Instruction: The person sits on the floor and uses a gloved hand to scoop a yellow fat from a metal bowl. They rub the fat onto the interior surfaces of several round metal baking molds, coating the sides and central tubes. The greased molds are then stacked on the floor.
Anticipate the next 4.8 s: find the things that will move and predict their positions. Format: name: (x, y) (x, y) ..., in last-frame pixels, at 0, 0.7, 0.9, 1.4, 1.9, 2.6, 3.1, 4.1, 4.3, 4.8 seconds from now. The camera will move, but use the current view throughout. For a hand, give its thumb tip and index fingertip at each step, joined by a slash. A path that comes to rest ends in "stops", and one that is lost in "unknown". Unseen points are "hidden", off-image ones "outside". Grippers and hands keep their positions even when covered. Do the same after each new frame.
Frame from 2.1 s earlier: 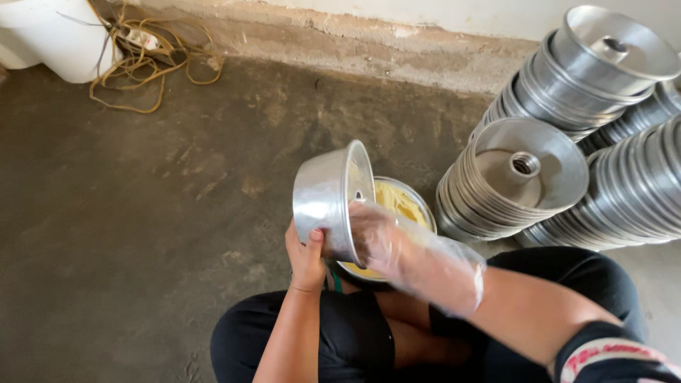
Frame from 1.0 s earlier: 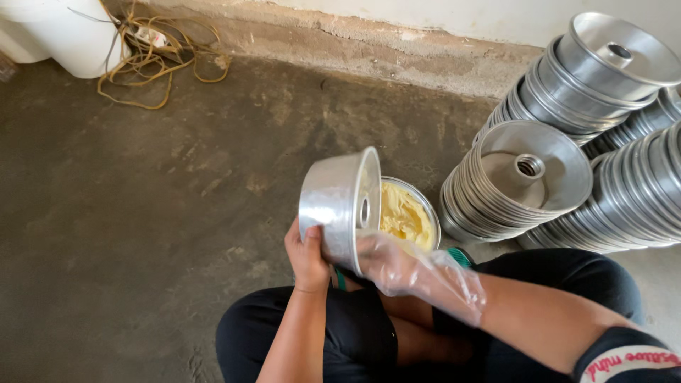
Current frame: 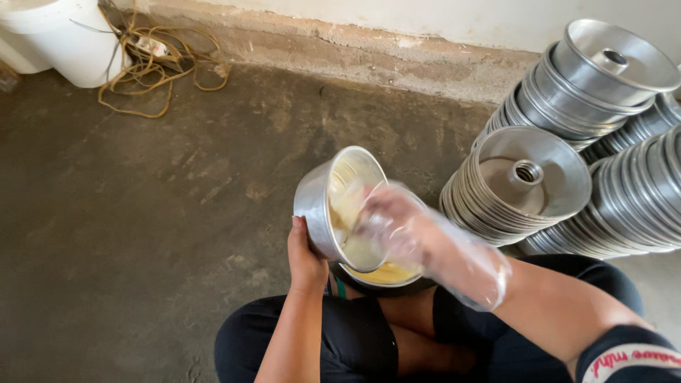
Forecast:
round aluminum tube cake mold: (340, 209) (376, 213) (349, 217) (356, 220) (347, 216) (334, 210) (327, 197) (332, 207) (336, 210) (328, 205)
left hand: (295, 219)/(317, 208) (333, 229)/(349, 215) (307, 219)/(333, 212) (302, 227)/(330, 211) (280, 215)/(311, 200) (269, 227)/(301, 207) (264, 216)/(294, 189) (262, 228)/(298, 202) (257, 220)/(298, 202) (278, 234)/(301, 214)
right hand: (371, 222)/(361, 207) (373, 209)/(368, 194) (352, 246)/(340, 236) (366, 189)/(352, 181) (381, 240)/(373, 238) (351, 255)/(336, 252) (425, 210)/(400, 192) (321, 208)/(308, 197) (318, 263)/(312, 252) (330, 264)/(320, 252)

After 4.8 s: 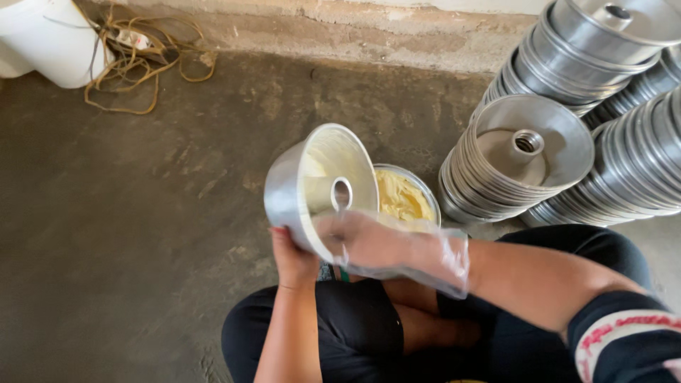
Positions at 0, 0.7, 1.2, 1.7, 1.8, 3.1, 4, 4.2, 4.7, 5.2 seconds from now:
round aluminum tube cake mold: (322, 191) (322, 200) (317, 199) (313, 194) (314, 193) (305, 190) (339, 194) (336, 192) (335, 197) (336, 204)
left hand: (273, 224)/(296, 203) (248, 218)/(284, 192) (254, 221)/(282, 196) (264, 218)/(286, 202) (267, 216)/(289, 201) (255, 199)/(286, 177) (267, 198)/(305, 177) (265, 199)/(303, 178) (261, 201)/(304, 183) (261, 198)/(306, 184)
right hand: (326, 251)/(316, 240) (324, 261)/(311, 241) (329, 253)/(327, 245) (347, 244)/(338, 239) (345, 256)/(336, 254) (327, 173)/(296, 199) (331, 165)/(312, 171) (326, 185)/(308, 183) (371, 203)/(360, 200) (355, 194)/(342, 178)

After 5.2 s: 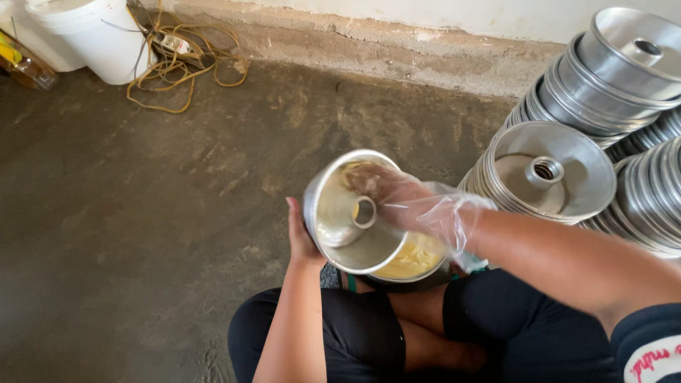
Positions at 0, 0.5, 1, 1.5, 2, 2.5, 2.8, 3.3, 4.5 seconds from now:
round aluminum tube cake mold: (356, 212) (347, 203) (338, 200) (356, 200) (362, 204) (358, 214) (368, 203) (355, 200) (299, 190)
left hand: (286, 200)/(329, 190) (286, 205)/(317, 192) (292, 217)/(316, 203) (337, 223)/(341, 208) (355, 232)/(353, 210) (322, 208)/(342, 204) (352, 225)/(356, 205) (346, 230)/(345, 206) (263, 200)/(278, 197)
right hand: (376, 205)/(365, 187) (369, 223)/(360, 211) (367, 187)/(355, 180) (359, 179)/(346, 179) (364, 194)/(357, 188) (354, 227)/(343, 211) (370, 208)/(362, 200) (369, 188)/(359, 179) (438, 169)/(424, 166)

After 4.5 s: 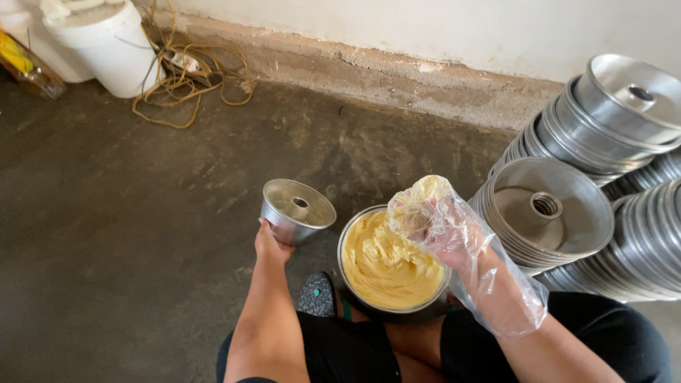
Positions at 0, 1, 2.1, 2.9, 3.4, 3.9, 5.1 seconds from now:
round aluminum tube cake mold: (297, 211) (285, 220) (314, 228) stops
round aluminum tube cake mold: (548, 206) (548, 206) (548, 206) (557, 218) (557, 213) (566, 203) (390, 234)
left hand: (261, 219)/(276, 217) (247, 234)/(255, 234) (508, 218)/(484, 211) (503, 208)/(487, 203) (495, 203)/(482, 199) (510, 197)/(501, 205) (380, 265)/(352, 239)
right hand: (433, 201)/(420, 197) (414, 200)/(403, 196) (610, 182)/(594, 172) (580, 185)/(578, 171) (632, 187)/(610, 165) (662, 181)/(643, 160) (403, 223)/(386, 222)

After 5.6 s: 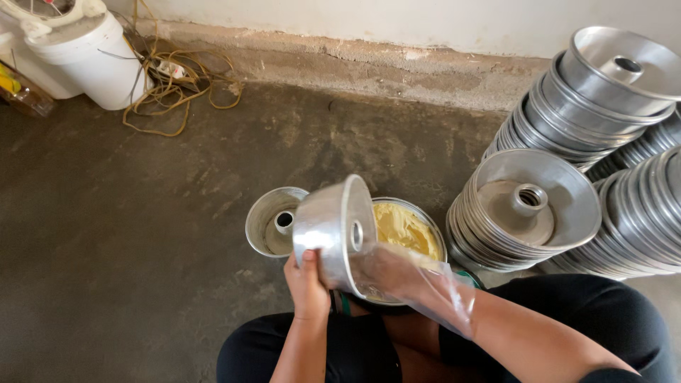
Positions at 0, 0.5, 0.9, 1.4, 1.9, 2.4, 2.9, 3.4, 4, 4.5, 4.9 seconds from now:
round aluminum tube cake mold: (334, 234) (327, 226) (300, 215) (300, 212) (304, 211) (322, 215) (325, 223) (326, 226) (309, 226) (318, 222) (324, 212)
left hand: (306, 253)/(316, 241) (300, 246)/(308, 237) (255, 246)/(269, 222) (248, 245)/(266, 219) (240, 238)/(266, 207) (255, 234)/(281, 207) (260, 237)/(289, 213) (263, 233)/(294, 212) (254, 243)/(277, 218) (263, 240)/(288, 215) (265, 235)/(299, 214)
right hand: (364, 277)/(349, 269) (362, 270)/(349, 261) (401, 215)/(391, 210) (379, 223)/(377, 214) (419, 165)/(412, 174) (405, 207)/(388, 200) (328, 281)/(320, 270) (320, 280)/(314, 269) (336, 277)/(326, 265) (331, 279)/(328, 278) (342, 251)/(332, 244)

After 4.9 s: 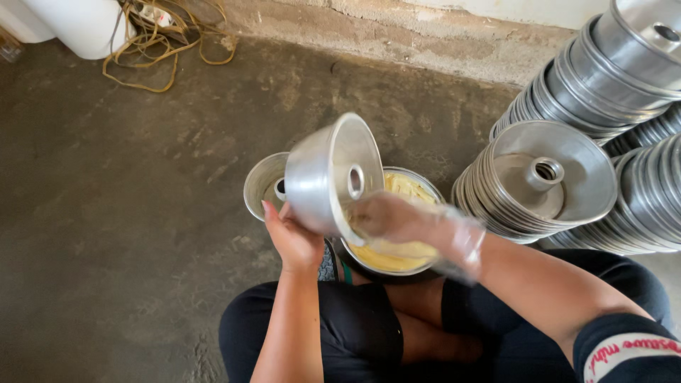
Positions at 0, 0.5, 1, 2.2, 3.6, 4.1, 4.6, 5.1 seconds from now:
round aluminum tube cake mold: (334, 180) (330, 190) (353, 206) (334, 191) (360, 199) (345, 194) (331, 194) (352, 204)
left hand: (268, 203)/(303, 183) (285, 211)/(305, 190) (292, 192)/(317, 182) (263, 209)/(289, 184) (302, 198)/(328, 185) (286, 205)/(305, 186) (269, 207)/(292, 185) (288, 199)/(313, 185)
right hand: (350, 222)/(339, 214) (348, 243)/(337, 239) (367, 178)/(349, 162) (342, 238)/(331, 227) (350, 230)/(343, 221) (368, 190)/(362, 174) (347, 215)/(346, 206) (370, 191)/(366, 183)

